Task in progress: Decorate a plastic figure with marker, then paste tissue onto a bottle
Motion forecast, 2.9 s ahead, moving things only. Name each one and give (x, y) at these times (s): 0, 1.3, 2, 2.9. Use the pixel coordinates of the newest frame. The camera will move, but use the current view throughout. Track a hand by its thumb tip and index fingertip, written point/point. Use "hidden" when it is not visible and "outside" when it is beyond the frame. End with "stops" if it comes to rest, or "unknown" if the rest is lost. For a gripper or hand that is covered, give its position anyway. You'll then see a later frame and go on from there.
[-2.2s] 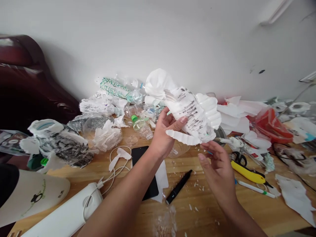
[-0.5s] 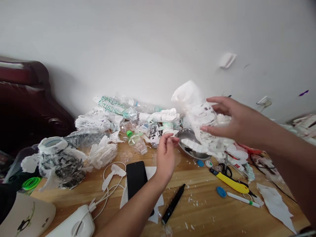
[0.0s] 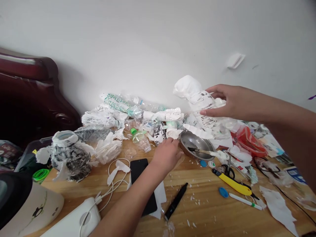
white tissue-covered figure with marker strokes: (201, 105) (179, 146) (178, 147) (178, 150)
left hand: (184, 152)/(179, 145) (185, 168)/(176, 150) (185, 168)/(178, 154) (170, 162)/(168, 153)
right hand: (199, 111)/(205, 93) (181, 154)/(180, 139) (181, 158)/(177, 135) (262, 201)/(256, 187)

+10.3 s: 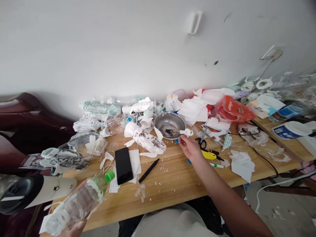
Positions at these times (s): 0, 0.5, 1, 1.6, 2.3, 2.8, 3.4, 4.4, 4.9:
clear plastic bottle with green cap: hidden hidden hidden (128, 225) (143, 233) (140, 227) (130, 219) (148, 200) (152, 196)
round steel bowl: (169, 126) (173, 129) (198, 158) (177, 180) stops
brush with tissue-wrapped handle: (180, 132) (183, 134) (216, 170) (197, 192) (180, 184) (189, 187) (194, 178) (213, 184) (223, 189)
right hand: (183, 133)/(181, 134) (185, 135)/(182, 135) (216, 174)/(218, 177) (205, 205)/(205, 186) (183, 189)/(178, 183) (186, 185)/(185, 186) (192, 182)/(195, 186) (220, 179)/(214, 178) (234, 189)/(227, 183)

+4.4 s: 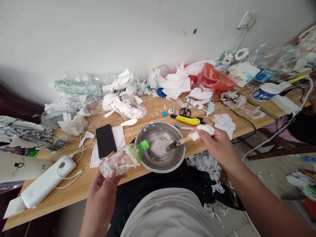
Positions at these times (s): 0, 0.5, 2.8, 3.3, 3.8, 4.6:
clear plastic bottle with green cap: (123, 160) (128, 155) (137, 147) (140, 154) (141, 161) (141, 151)
brush with tissue-wrapped handle: (192, 137) (199, 136) hidden (190, 192) (173, 203) (178, 193)
left hand: (113, 167)/(112, 154) (121, 167)/(117, 153) (131, 174)/(127, 170) (129, 175)/(121, 166) (119, 181)/(121, 176) (130, 172)/(125, 172)
right hand: (197, 129)/(193, 133) (209, 132)/(203, 131) unknown

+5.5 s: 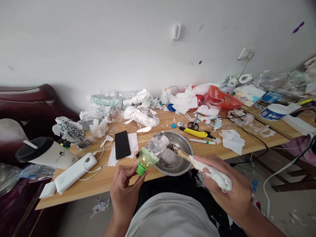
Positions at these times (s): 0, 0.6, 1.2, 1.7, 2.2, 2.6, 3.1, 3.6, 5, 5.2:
clear plastic bottle with green cap: (153, 151) (151, 154) (148, 155) (150, 157) (151, 161) (152, 161) (148, 156) (152, 158) stops
brush with tissue-wrapped handle: (195, 163) (174, 193) (180, 188) (183, 187) (184, 191) (184, 193) (194, 170) (177, 205) (189, 182) (180, 202)
left hand: (143, 172)/(138, 170) (139, 174)/(137, 174) (135, 182)/(141, 176) (134, 192)/(142, 180) (136, 186)/(142, 181) (137, 186)/(144, 181) (141, 176)/(136, 181) (142, 176)/(134, 187) (137, 175)/(133, 186) (134, 174)/(133, 189)
right hand: (201, 178)/(193, 165) (187, 203)/(173, 187) (194, 198)/(181, 184) (195, 195)/(182, 183) (195, 204)/(185, 188) (190, 197)/(181, 187) (200, 187)/(196, 171) (191, 209)/(179, 196) (196, 200)/(188, 186) (191, 216)/(178, 200)

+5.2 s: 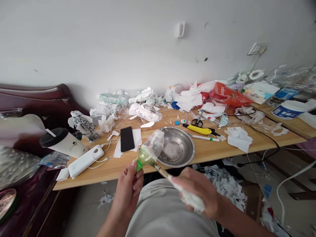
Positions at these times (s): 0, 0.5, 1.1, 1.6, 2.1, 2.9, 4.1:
clear plastic bottle with green cap: (151, 148) (153, 146) (152, 147) (150, 150) (144, 152) (155, 161) (145, 178)
brush with tissue-wrapped handle: (175, 182) (182, 166) (177, 178) (191, 153) (173, 191) (180, 172) (204, 153)
left hand: (135, 159)/(134, 173) (140, 157)/(136, 170) (139, 161)/(135, 171) (136, 163)/(132, 174) (137, 171)/(128, 177) (141, 185)/(145, 192) (112, 185)/(114, 183)
right hand: (184, 195)/(173, 180) (186, 177)/(179, 164) (192, 182)/(182, 169) (198, 169)/(190, 158) (188, 198)/(176, 182) (191, 173)/(180, 165) (216, 142)/(200, 149)

